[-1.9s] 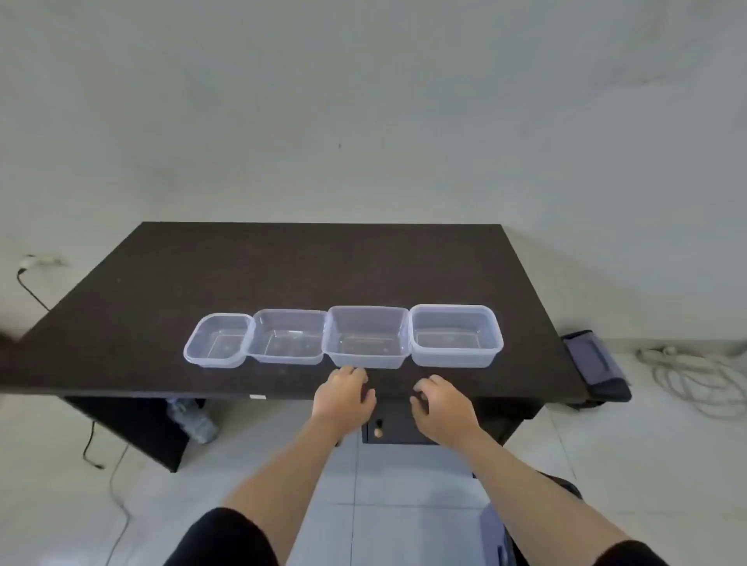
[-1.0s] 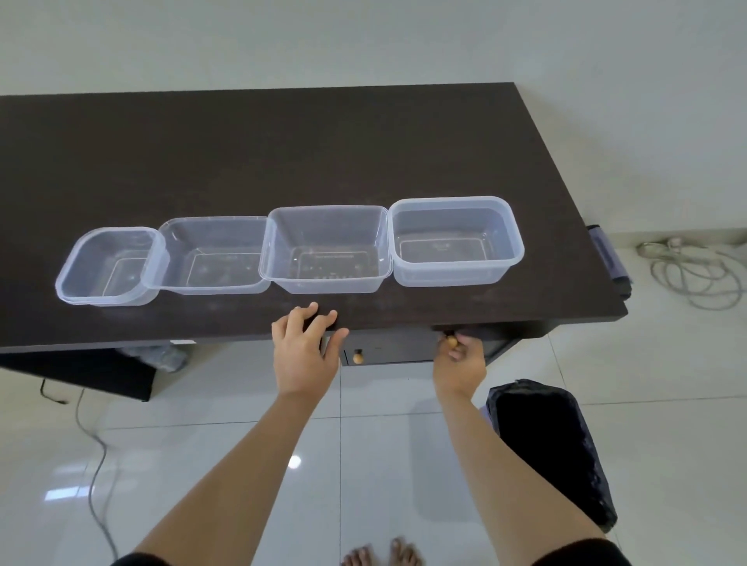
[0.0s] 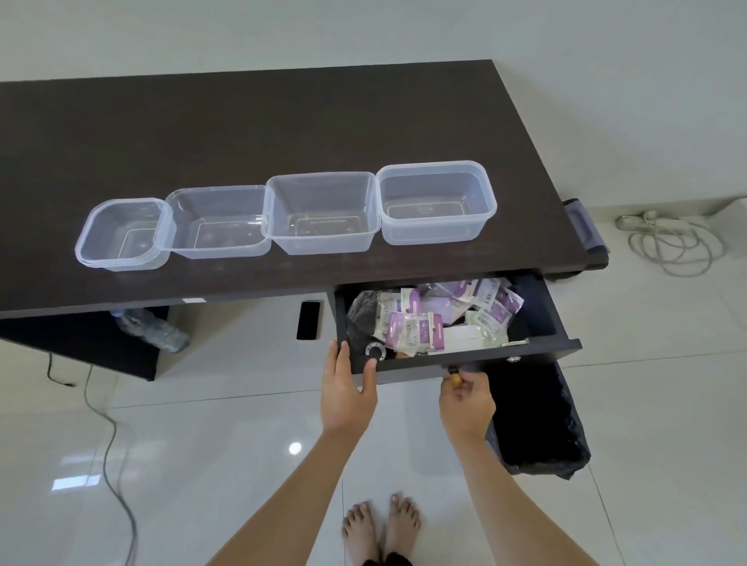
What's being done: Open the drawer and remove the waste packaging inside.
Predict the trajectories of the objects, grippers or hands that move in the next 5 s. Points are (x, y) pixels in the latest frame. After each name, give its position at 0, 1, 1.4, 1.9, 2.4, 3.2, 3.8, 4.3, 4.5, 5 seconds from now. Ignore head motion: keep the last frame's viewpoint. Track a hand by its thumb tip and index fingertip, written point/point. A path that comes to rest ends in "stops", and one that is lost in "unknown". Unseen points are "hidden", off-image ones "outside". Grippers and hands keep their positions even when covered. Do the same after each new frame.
dark desk drawer: (446, 327) (450, 361) (447, 364) stops
bunch of purple and cream wrappers: (406, 327) (406, 327) (406, 327) (406, 327) (429, 394) (423, 368) (433, 361) (586, 346) (664, 349) (670, 417)
clear and purple plastic wrappers: (467, 292) (467, 292) (467, 292) (467, 292) (491, 333) (485, 329) (522, 324) (675, 340) outside (729, 388)
left hand: (371, 360)/(343, 339) (380, 449)/(346, 418) (380, 458)/(346, 424) (411, 409)/(366, 364) (427, 392)/(399, 349) (405, 362)/(410, 356) (410, 359)/(420, 354) (567, 342)/(570, 341) (648, 343)/(645, 344) (642, 416)/(645, 416)
right hand: (452, 379)/(457, 378) (469, 460)/(476, 459) (465, 467)/(473, 465) (481, 407)/(498, 400) (454, 365)/(485, 321) (480, 338)/(479, 344) (535, 326)/(533, 330) (675, 343)/(690, 336) (734, 342)/outside (712, 397)/(716, 385)

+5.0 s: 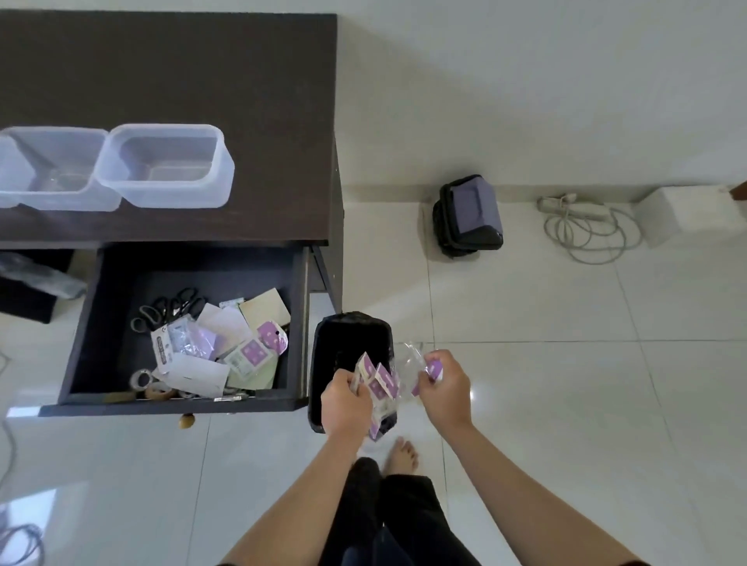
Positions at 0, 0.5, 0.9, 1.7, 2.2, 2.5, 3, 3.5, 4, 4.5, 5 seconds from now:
bunch of purple and cream wrappers: (376, 391) (350, 385) hidden hidden hidden hidden hidden hidden hidden hidden hidden
clear and purple plastic wrappers: (418, 369) (373, 378) hidden hidden hidden hidden hidden hidden hidden hidden hidden
white card and clear packaging: (190, 369) (190, 369) (190, 369) (190, 369) (190, 369) (189, 370) (200, 368) (178, 349) (178, 315) (345, 356) (370, 393)
small purple-labelled wrapper: (257, 350) (257, 350) (257, 350) (257, 350) (257, 350) (251, 346) (262, 345) (268, 332) (263, 294) (386, 320) (394, 373)
left hand: (357, 388)/(357, 388) (341, 391)/(341, 386) (347, 379)/(325, 373) (311, 402)/(307, 389) (181, 357)/(158, 337) (188, 371)/(171, 314) (190, 359)/(185, 322) (165, 340)/(168, 327) (158, 312)/(157, 298) (335, 350)/(330, 342) (354, 388)/(356, 381)
right hand: (425, 376)/(423, 365) (367, 376)/(377, 358) (359, 375)/(381, 353) (339, 375)/(336, 362) (237, 345)/(246, 327) (221, 368)/(250, 324) (237, 363)/(251, 340) (256, 337)/(256, 323) (249, 299)/(254, 280) (379, 327)/(376, 304) (383, 373)/(386, 365)

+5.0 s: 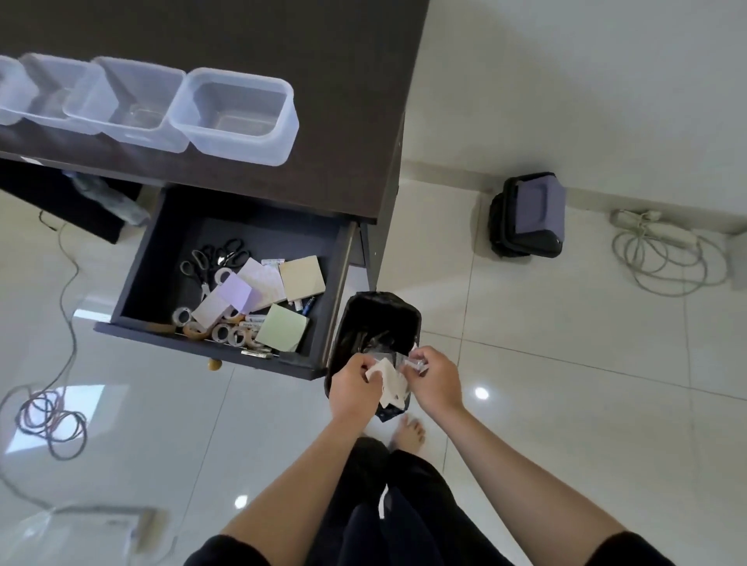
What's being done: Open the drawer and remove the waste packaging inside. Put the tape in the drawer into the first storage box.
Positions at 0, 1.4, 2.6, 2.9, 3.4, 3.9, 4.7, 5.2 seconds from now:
white card and clear packaging: (388, 380) (380, 337) hidden hidden hidden hidden hidden hidden
white-rimmed tape roll: (182, 316) (182, 316) hidden hidden hidden (198, 332) (183, 327) (154, 271)
orange tape roll: (195, 331) (195, 331) hidden hidden hidden (195, 321) (178, 311) (138, 253)
white-rimmed tape roll: hidden hidden (224, 311) (224, 311) (238, 316) (239, 315) (231, 313) (188, 257)
orange tape roll: (237, 337) (237, 337) (237, 337) (237, 337) (240, 334) (241, 334) (232, 333) (187, 283)
left hand: (372, 372)/(376, 365) (381, 376)/(376, 366) (192, 327)/(205, 321) (198, 331)/(217, 302) (203, 328)/(206, 306) (196, 316)/(192, 301) (181, 316)/(179, 310) (144, 258)/(138, 252)
right hand: (404, 364)/(409, 356) (403, 365)/(410, 346) (228, 328)/(226, 319) (235, 331)/(234, 310) (243, 329)/(240, 315) (242, 327)/(242, 315) (229, 327)/(226, 319) (183, 272)/(178, 266)

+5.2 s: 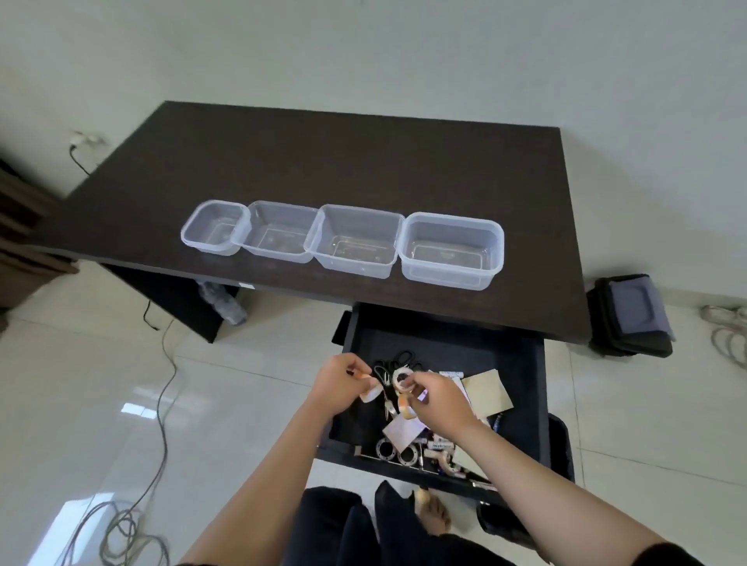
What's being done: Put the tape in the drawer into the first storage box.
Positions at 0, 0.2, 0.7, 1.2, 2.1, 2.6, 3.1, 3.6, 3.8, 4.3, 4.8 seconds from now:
white-rimmed tape roll: (371, 392) (329, 352) (182, 274) (200, 221) (221, 233) stops
orange tape roll: (360, 375) (314, 338) (165, 261) (188, 208) (201, 235) stops
white-rimmed tape roll: (403, 378) (357, 337) (212, 254) (222, 208) (229, 245) stops
orange tape roll: (406, 405) (358, 362) (210, 279) (219, 230) (234, 226) stops
pair of pale tape rolls: hidden hidden hidden hidden hidden hidden (385, 448) (385, 448) (387, 448) (387, 450) (391, 409)
left hand: (375, 382)/(368, 375) (330, 343)/(321, 339) (174, 266)/(169, 260) (192, 212)/(186, 207) (180, 252)/(188, 243) (253, 359)/(259, 349) (371, 399)/(376, 389) (383, 450)/(383, 435) (382, 454)/(383, 437) (383, 446)/(386, 436) (385, 401)/(403, 381)
right hand: (410, 395)/(400, 388) (359, 353)/(353, 345) (205, 273)/(202, 263) (213, 218)/(209, 211) (205, 249)/(202, 243) (256, 363)/(258, 353) (400, 407)/(396, 399) (456, 466)/(441, 455) (455, 456)/(437, 449) (449, 454)/(437, 445) (435, 448)/(431, 448)

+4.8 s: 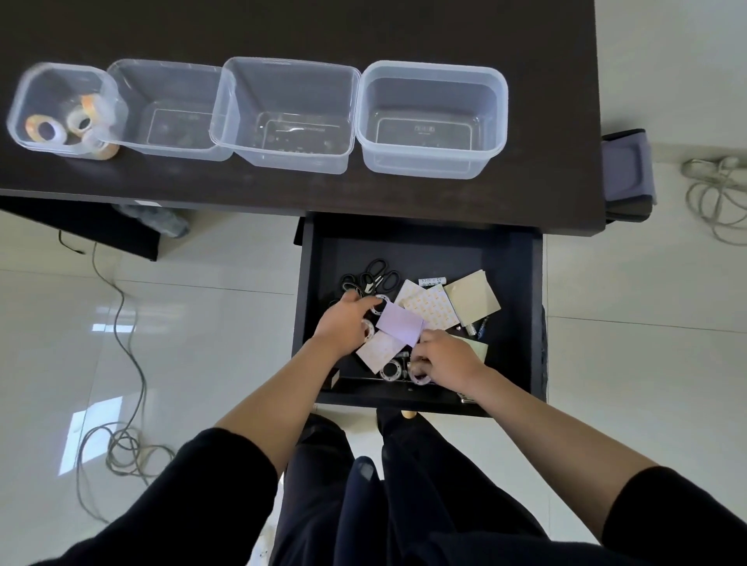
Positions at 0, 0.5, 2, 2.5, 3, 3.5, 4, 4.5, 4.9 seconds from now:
pair of pale tape rolls: (366, 329) (368, 326) (367, 326) (341, 313) (125, 240) (30, 138) (81, 122) (54, 114) (62, 124)
pair of orange tape rolls: (419, 371) (401, 372) (416, 368) (394, 332) (203, 243) (82, 136) (83, 101) stops
left hand: (359, 322)/(378, 296) (362, 318)/(371, 309) (356, 322)/(362, 318) (323, 314)/(335, 305) (78, 254)/(102, 242) outside (33, 110)/(49, 99) (17, 120)/(20, 90) (13, 210)/(16, 188)
right hand: (418, 362)/(414, 361) (409, 365)/(392, 360) (428, 369)/(410, 365) (406, 338)/(389, 338) (185, 255)/(172, 253) (34, 138)/(33, 137) (60, 104)/(42, 106) (57, 107)/(38, 88) (35, 186)/(26, 180)

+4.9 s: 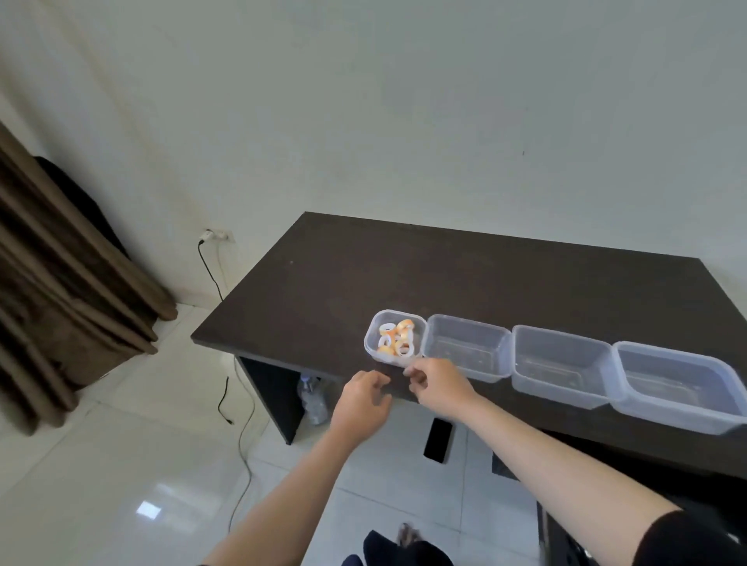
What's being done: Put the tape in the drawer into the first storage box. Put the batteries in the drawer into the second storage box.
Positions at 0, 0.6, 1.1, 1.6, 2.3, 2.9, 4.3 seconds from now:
pink patterned sticky note pad: outside outside outside outside outside outside (621, 562)
green sticky note pad: outside outside outside outside outside outside (702, 522)
left hand: (387, 395)/(387, 381) (554, 530)/(552, 514) outside/(614, 563) outside outside outside outside/(658, 524)
right hand: (415, 384)/(404, 378) (601, 561)/(576, 553) outside outside outside outside outside

